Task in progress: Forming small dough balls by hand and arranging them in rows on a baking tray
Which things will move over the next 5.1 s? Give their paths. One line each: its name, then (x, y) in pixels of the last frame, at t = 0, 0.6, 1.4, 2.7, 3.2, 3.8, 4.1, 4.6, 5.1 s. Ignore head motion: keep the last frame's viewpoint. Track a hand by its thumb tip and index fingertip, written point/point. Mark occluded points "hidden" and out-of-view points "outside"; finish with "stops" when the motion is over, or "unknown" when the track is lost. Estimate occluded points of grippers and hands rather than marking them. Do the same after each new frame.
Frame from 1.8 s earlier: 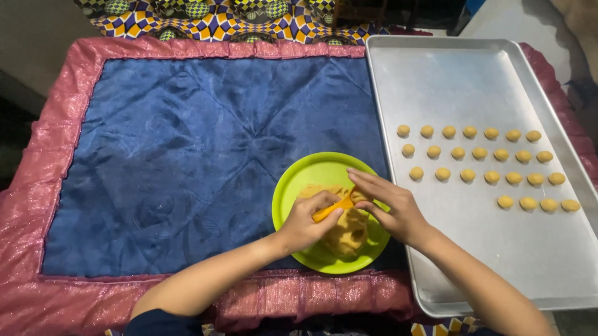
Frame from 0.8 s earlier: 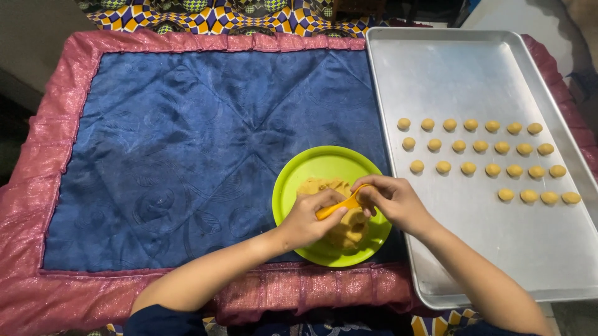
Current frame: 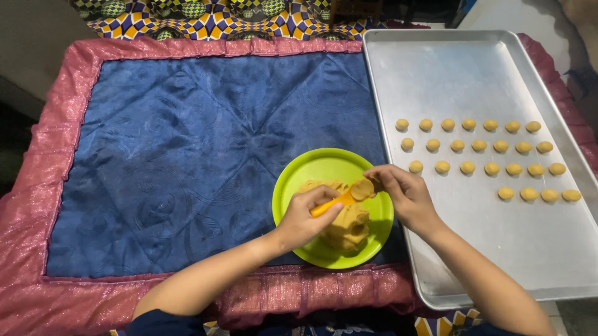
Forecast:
orange plastic measuring spoon: (342, 199) (339, 195) (326, 182) (341, 204) (336, 190) (336, 193) (338, 192) (340, 201) (344, 205)
small yellow dough ball: (363, 189) (358, 183) (345, 168) (360, 197) (355, 179) (356, 183) (357, 183) (358, 190) (365, 196)
left hand: (339, 205)/(342, 200) (336, 201)/(339, 196) (324, 187)/(329, 182) (340, 208)/(342, 202) (331, 196)/(336, 189) (334, 197)/(338, 190) (333, 198)/(337, 191) (336, 204)/(339, 198) (341, 207)/(344, 202)
right hand: (382, 172)/(365, 173) (360, 190)/(361, 165) (345, 202)/(346, 200) (362, 189)/(359, 183) (353, 202)/(354, 175) (352, 204)/(352, 179) (364, 187)/(358, 180) (353, 199)/(352, 179) (358, 191)/(359, 179)

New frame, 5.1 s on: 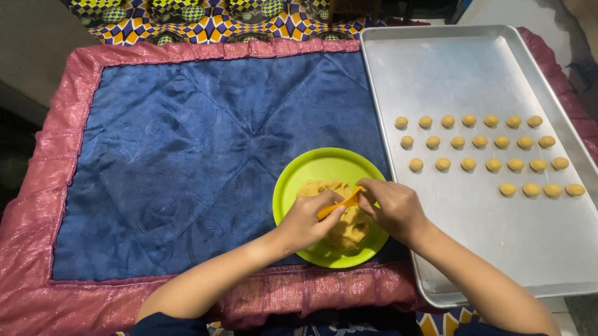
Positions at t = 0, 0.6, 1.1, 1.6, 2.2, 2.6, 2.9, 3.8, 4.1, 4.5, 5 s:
orange plastic measuring spoon: (343, 204) (337, 185) (332, 194) (330, 218) stops
small yellow dough ball: (364, 195) (373, 186) (376, 178) (353, 165) hidden hidden hidden hidden hidden hidden hidden
left hand: (341, 207)/(344, 202) (333, 191)/(334, 189) (335, 185)/(324, 148) (328, 115)/(370, 63) (341, 102)/(362, 106) (352, 127)/(377, 121) (368, 146)/(392, 118) (368, 199)/(385, 143) (354, 154)/(369, 110) (363, 160)/(387, 131) (413, 171)/(452, 139)
right hand: (358, 191)/(359, 178) (381, 183)/(366, 180) (378, 182)/(372, 163) (351, 164)/(351, 153) (356, 166)/(360, 115) (353, 192)/(332, 123) (358, 230)/(334, 149) (361, 216)/(334, 147) (348, 225)/(323, 166) (354, 231)/(324, 171) (356, 250)/(319, 190)

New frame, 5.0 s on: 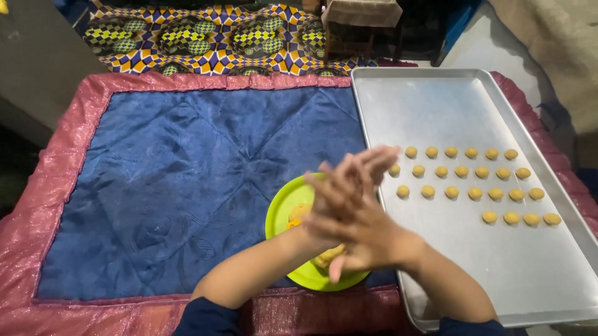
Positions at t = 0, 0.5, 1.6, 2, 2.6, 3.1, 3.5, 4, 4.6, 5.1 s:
left hand: (392, 195)/(425, 167) (344, 177)/(391, 159) (373, 202)/(391, 179) (368, 199)/(394, 185) (364, 181)/(386, 177) (347, 171)/(374, 152) (360, 179)/(380, 173) (341, 173)/(371, 163) (346, 174)/(380, 149) (344, 193)/(383, 157)
right hand: (338, 266)/(306, 209) (337, 289)/(295, 228) (355, 236)/(330, 179) (353, 232)/(327, 176) (356, 234)/(336, 168) (343, 252)/(311, 195) (341, 237)/(316, 176) (344, 238)/(318, 184) (335, 294)/(294, 238) (336, 303)/(290, 243)

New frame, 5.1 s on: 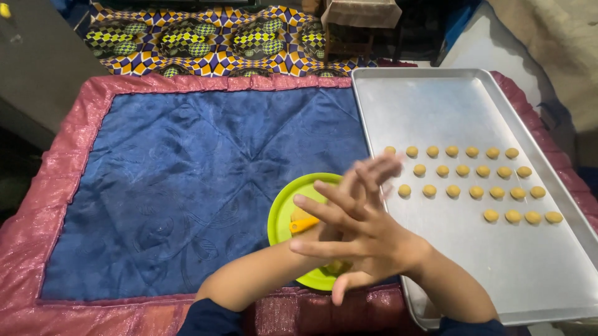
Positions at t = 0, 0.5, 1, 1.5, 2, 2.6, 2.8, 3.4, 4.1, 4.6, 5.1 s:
small yellow dough ball: hidden hidden hidden hidden hidden (346, 202) hidden hidden hidden (346, 174) (368, 173)
left hand: (344, 190)/(383, 154) (378, 235)/(381, 173) (364, 183)/(394, 167) (381, 209)/(388, 173) (364, 182)/(388, 174) (368, 218)/(371, 150) (363, 224)/(388, 180) (339, 229)/(359, 168) (384, 224)/(402, 177) (342, 147)/(364, 126) (371, 179)/(385, 150)
right hand: (338, 301)/(290, 241) (339, 287)/(297, 225) (344, 260)/(308, 204) (349, 237)/(318, 179) (353, 223)/(333, 165) (342, 258)/(303, 203) (348, 248)/(313, 183) (349, 228)/(325, 169) (339, 227)/(326, 168) (341, 189)/(344, 156) (364, 172)/(365, 155)

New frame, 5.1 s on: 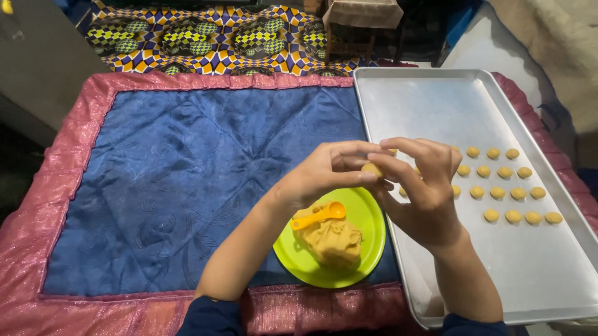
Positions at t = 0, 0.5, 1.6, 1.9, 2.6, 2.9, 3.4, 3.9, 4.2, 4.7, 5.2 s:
small yellow dough ball: (371, 172) (365, 176) (367, 178) (367, 178) (373, 180) (374, 182) (370, 182) (375, 186) (376, 187) stops
left hand: (374, 177)/(388, 149) (374, 186)/(384, 158) (374, 181)/(394, 154) (375, 187)/(390, 156) (371, 186)/(381, 164) (371, 189)/(389, 152) (371, 190)/(386, 158) (371, 186)/(390, 159) (374, 186)/(392, 161) (371, 195)/(389, 166) (374, 189)/(393, 164)
right hand: (366, 171)/(368, 153) (364, 180)/(363, 167) (367, 180)/(366, 171) (363, 182)/(366, 168) (362, 177)/(376, 171) (363, 179)/(377, 173) (362, 176)/(377, 175) (360, 186)/(379, 181) (364, 179)/(374, 181) (358, 194)/(364, 184) (360, 188)/(378, 181)

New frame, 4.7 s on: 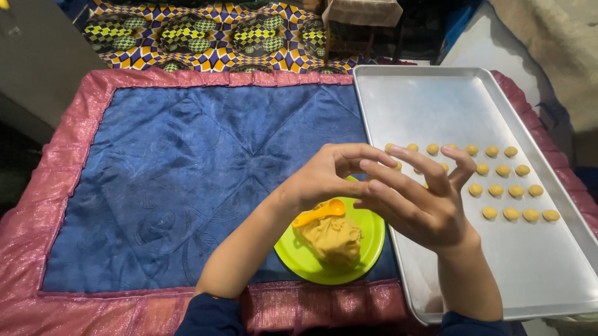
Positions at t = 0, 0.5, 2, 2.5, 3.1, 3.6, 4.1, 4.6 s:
small yellow dough ball: (378, 186) (380, 187) (375, 188) (372, 191) (383, 190) (502, 183) (477, 202) (477, 206)
left hand: (372, 193)/(389, 165) (375, 187)/(394, 162) (372, 192)/(392, 161) (368, 205)/(391, 162) (372, 212)/(396, 146) (392, 197)/(417, 162) (402, 191)/(420, 169) (401, 189)/(420, 171)
right hand: (358, 192)/(364, 182) (360, 186)/(379, 179) (361, 188)/(384, 189) (365, 191)/(381, 202) (375, 191)/(396, 183) (496, 197)/(494, 176) (479, 210)/(475, 197) (487, 220)/(474, 188)

